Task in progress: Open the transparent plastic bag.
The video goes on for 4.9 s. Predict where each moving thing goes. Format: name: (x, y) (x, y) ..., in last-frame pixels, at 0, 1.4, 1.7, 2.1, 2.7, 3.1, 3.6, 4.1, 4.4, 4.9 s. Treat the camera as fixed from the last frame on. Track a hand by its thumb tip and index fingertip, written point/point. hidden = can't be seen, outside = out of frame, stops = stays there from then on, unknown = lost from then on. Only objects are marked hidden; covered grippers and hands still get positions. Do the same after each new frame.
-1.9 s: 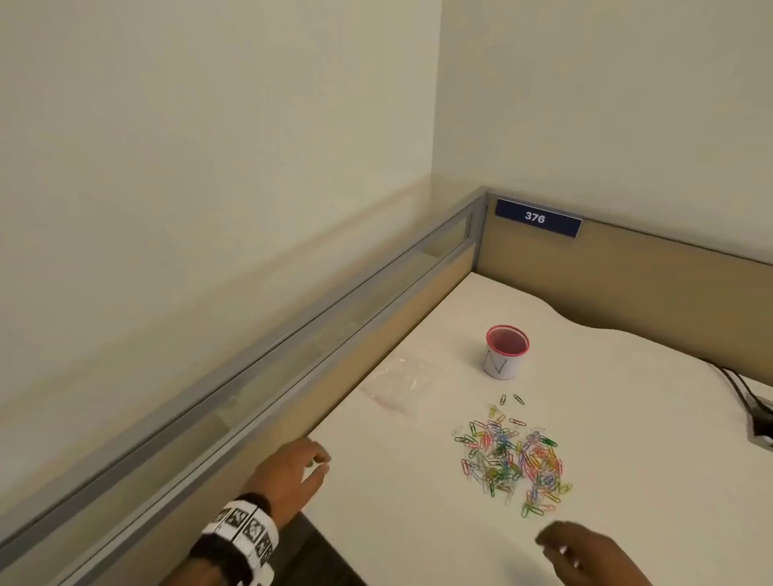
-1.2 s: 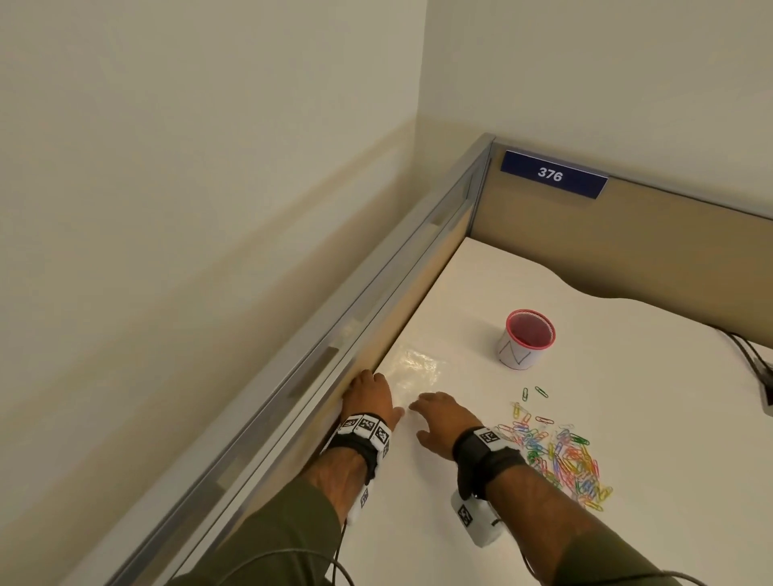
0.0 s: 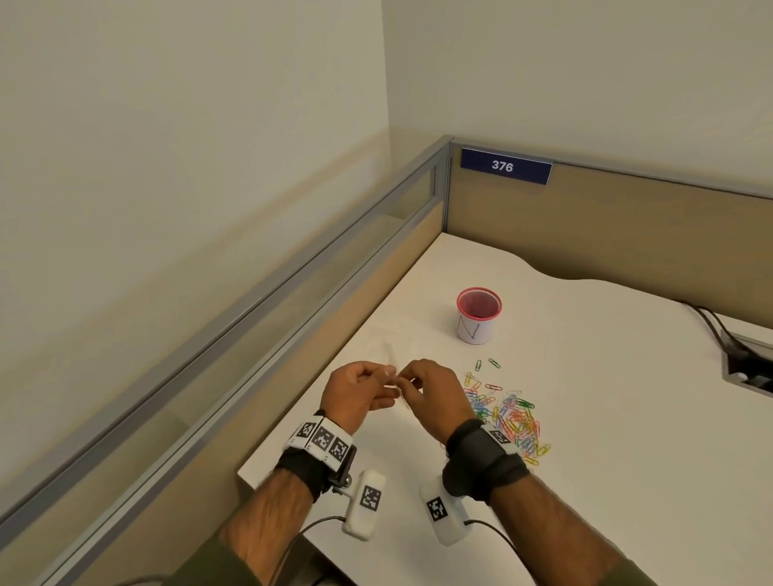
transparent plastic bag: (393, 375) (404, 372) (406, 367) (404, 369) (402, 369) (412, 373) (396, 369) (387, 368) (388, 370) (386, 377)
left hand: (387, 369)/(390, 374) (397, 370)/(400, 377) (399, 363)/(401, 371) (392, 359)/(394, 366) (391, 376)/(380, 378) (414, 418)/(403, 335) (402, 381)/(393, 350) (391, 375)/(390, 352) (395, 382)/(395, 352) (409, 395)/(396, 350)
right hand: (397, 375)/(398, 381) (404, 372)/(407, 378) (407, 368)/(412, 376) (406, 360)/(407, 361) (400, 372)/(403, 365) (413, 363)/(402, 363) (397, 341)/(404, 338) (382, 354)/(381, 362) (374, 366)/(376, 372) (385, 379)/(381, 369)

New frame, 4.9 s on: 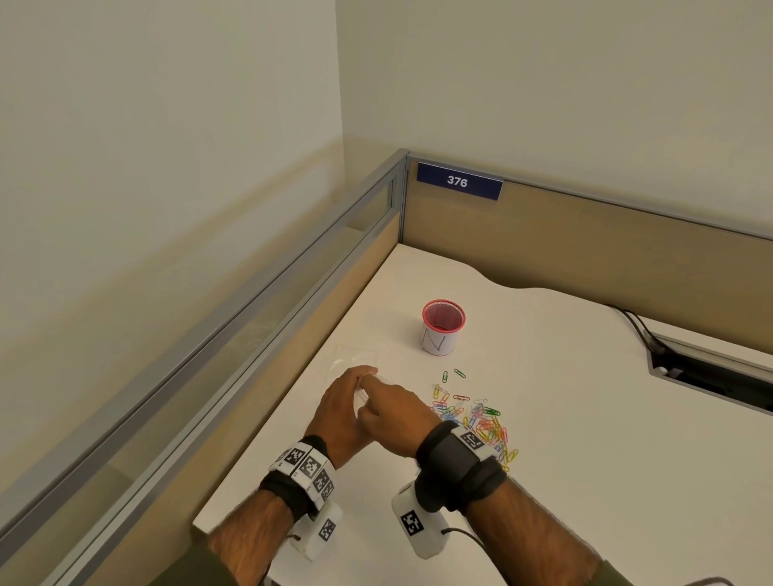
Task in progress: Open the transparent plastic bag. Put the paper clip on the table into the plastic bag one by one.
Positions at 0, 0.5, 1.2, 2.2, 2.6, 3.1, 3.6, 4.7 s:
transparent plastic bag: (360, 398) (367, 396) (350, 393) (361, 398) (371, 395) (390, 392) (373, 391) (352, 389)
left hand: (386, 415)/(369, 370) (380, 411)/(370, 381) (366, 410)/(350, 370) (377, 416)/(363, 378) (385, 410)/(372, 375) (407, 406)/(393, 373) (385, 406)/(372, 378) (368, 402)/(352, 372)
right hand: (365, 403)/(358, 392) (383, 370)/(372, 372) (483, 411)/(480, 407) (459, 428)/(457, 428) (464, 405)/(465, 407) (396, 373)/(397, 372) (443, 353)/(438, 353) (436, 442)/(431, 421)

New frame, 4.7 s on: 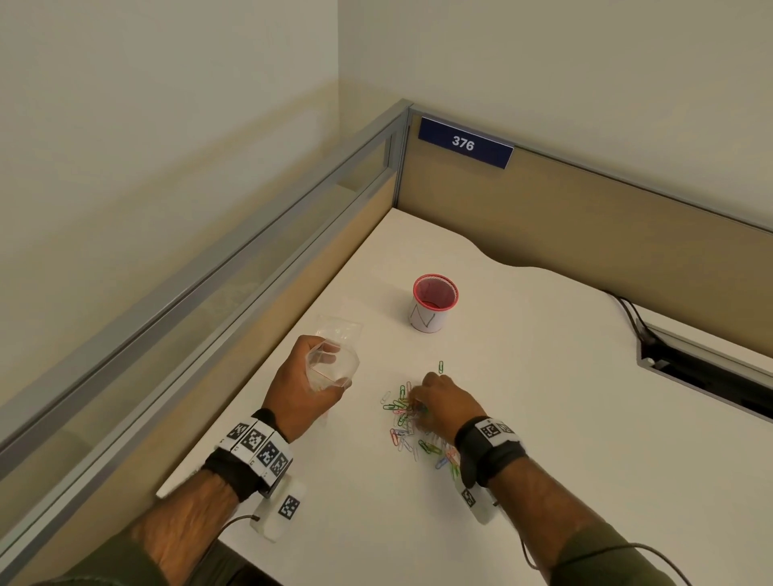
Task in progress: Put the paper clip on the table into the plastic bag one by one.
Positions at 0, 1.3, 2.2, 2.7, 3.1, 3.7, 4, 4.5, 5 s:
transparent plastic bag: (331, 369) (385, 383) (332, 351) (347, 359) (331, 367) (361, 364) (366, 365) (358, 368) (368, 378)
pinch of colored paper clips: hidden hidden hidden hidden (433, 408) (398, 341) (371, 349) hidden hidden
left hand: (348, 384)/(333, 350) (405, 396)/(393, 364) (352, 364)/(336, 332) (365, 373)/(351, 341) (349, 378)/(333, 350) (376, 377)/(363, 346) (384, 376)/(369, 343) (372, 379)/(359, 349) (383, 390)/(370, 360)
right hand: (417, 423)/(413, 401) (397, 363)/(399, 360) (437, 406)/(425, 396) (428, 441)/(425, 406) (443, 405)/(436, 405) (411, 340)/(405, 336) (380, 341)/(372, 341) (474, 376)/(462, 372) (462, 437)/(455, 430)

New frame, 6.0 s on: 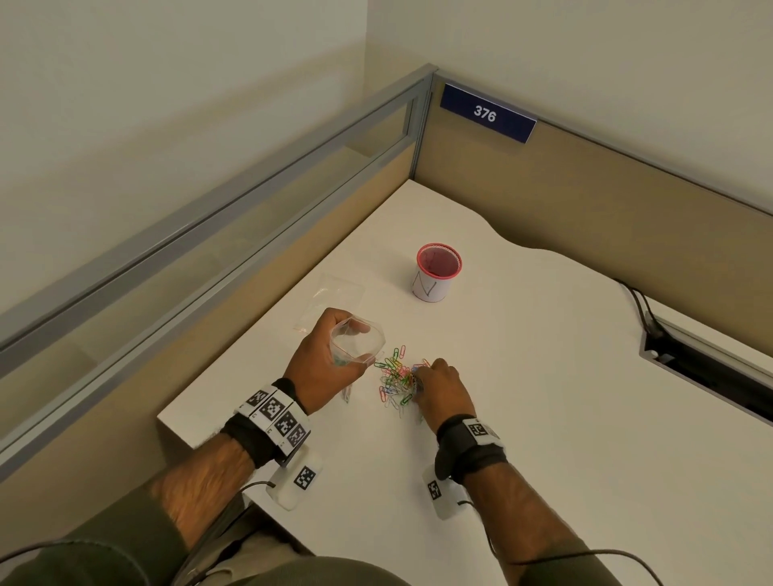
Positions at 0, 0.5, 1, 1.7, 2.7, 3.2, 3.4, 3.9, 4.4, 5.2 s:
transparent plastic bag: (355, 346) (358, 341) (380, 338) (347, 331) (337, 304) (345, 321) (340, 318) (352, 318) (369, 323) (338, 313)
pinch of colored paper clips: hidden (438, 367) (399, 331) hidden hidden hidden hidden hidden hidden hidden
pinch of colored paper clips: hidden hidden hidden hidden hidden hidden hidden (434, 337) (378, 305) hidden
left hand: (371, 359)/(358, 328) (373, 354)/(360, 323) (396, 351)/(382, 318) (362, 346)/(349, 315) (350, 319)/(340, 290) (358, 335)/(349, 305) (352, 334)/(342, 304) (363, 334)/(353, 305) (383, 339)/(373, 306) (351, 327)/(341, 296)
right hand: (418, 393)/(419, 377) (440, 365)/(439, 366) (400, 314)/(397, 315) (456, 359)/(450, 351) (421, 359)/(419, 356) (407, 386)/(402, 376) (416, 376)/(413, 377) (441, 336)/(438, 333) (381, 301)/(377, 298) (444, 385)/(444, 378)

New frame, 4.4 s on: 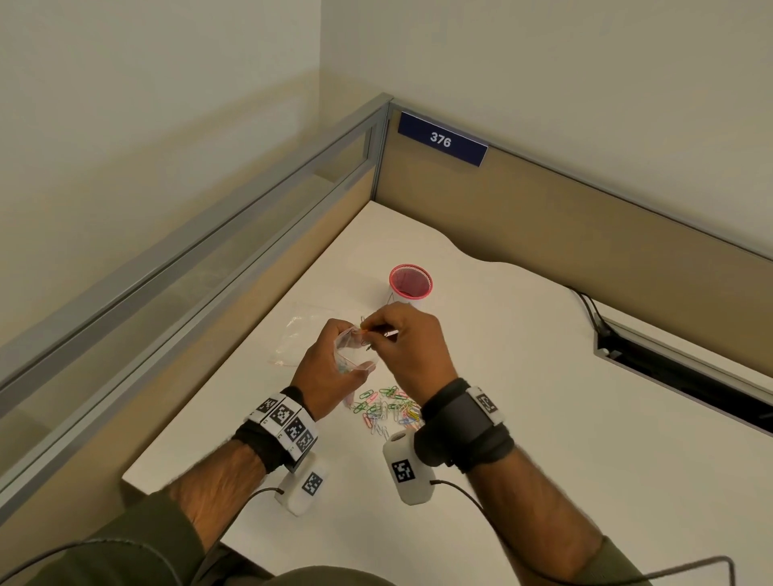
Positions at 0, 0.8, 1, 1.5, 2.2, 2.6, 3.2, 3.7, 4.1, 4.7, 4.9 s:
transparent plastic bag: (354, 352) (322, 345) (325, 342) (335, 341) (336, 340) (341, 342) (348, 345) (348, 349) (358, 339) (350, 341) (336, 339)
left hand: (369, 366)/(356, 335) (336, 358)/(323, 327) (337, 354)/(326, 324) (348, 353)/(337, 324) (350, 352)/(337, 323) (353, 355)/(341, 325) (365, 359)/(353, 327) (373, 366)/(356, 326) (384, 363)/(365, 316) (367, 352)/(355, 332) (355, 351)/(344, 330)
right hand: (368, 331)/(364, 328) (428, 404)/(426, 396) (409, 409)/(410, 395) (398, 407)/(406, 400) (405, 398)/(402, 398) (413, 358)/(410, 356) (360, 330)/(349, 326) (359, 326)/(360, 329) (369, 313)/(373, 318) (405, 332)/(404, 343) (406, 404)/(397, 384)

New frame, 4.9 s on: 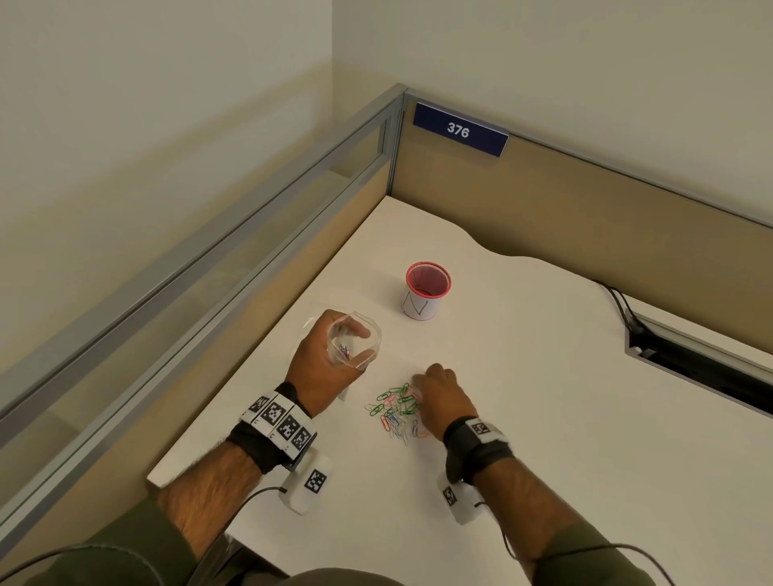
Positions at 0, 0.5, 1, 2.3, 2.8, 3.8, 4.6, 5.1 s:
transparent plastic bag: (351, 343) (341, 342) (352, 346) (363, 344) (349, 345) (348, 347) (357, 349) (365, 353)
pinch of colored paper clips: hidden hidden hidden hidden hidden hidden (421, 361) (365, 341)
left hand: (371, 355)/(359, 334) (363, 352)/(348, 330) (371, 356)/(358, 336) (383, 356)/(370, 329) (367, 355)/(355, 335) (367, 357)/(353, 336) (374, 359)/(361, 339) (385, 364)/(372, 334)
right hand: (425, 407)/(416, 386) (378, 417)/(373, 408) (410, 436)/(406, 400) (374, 318)/(367, 312) (447, 414)/(442, 407) (385, 430)/(401, 399) (429, 358)/(427, 359) (371, 332)/(370, 332)

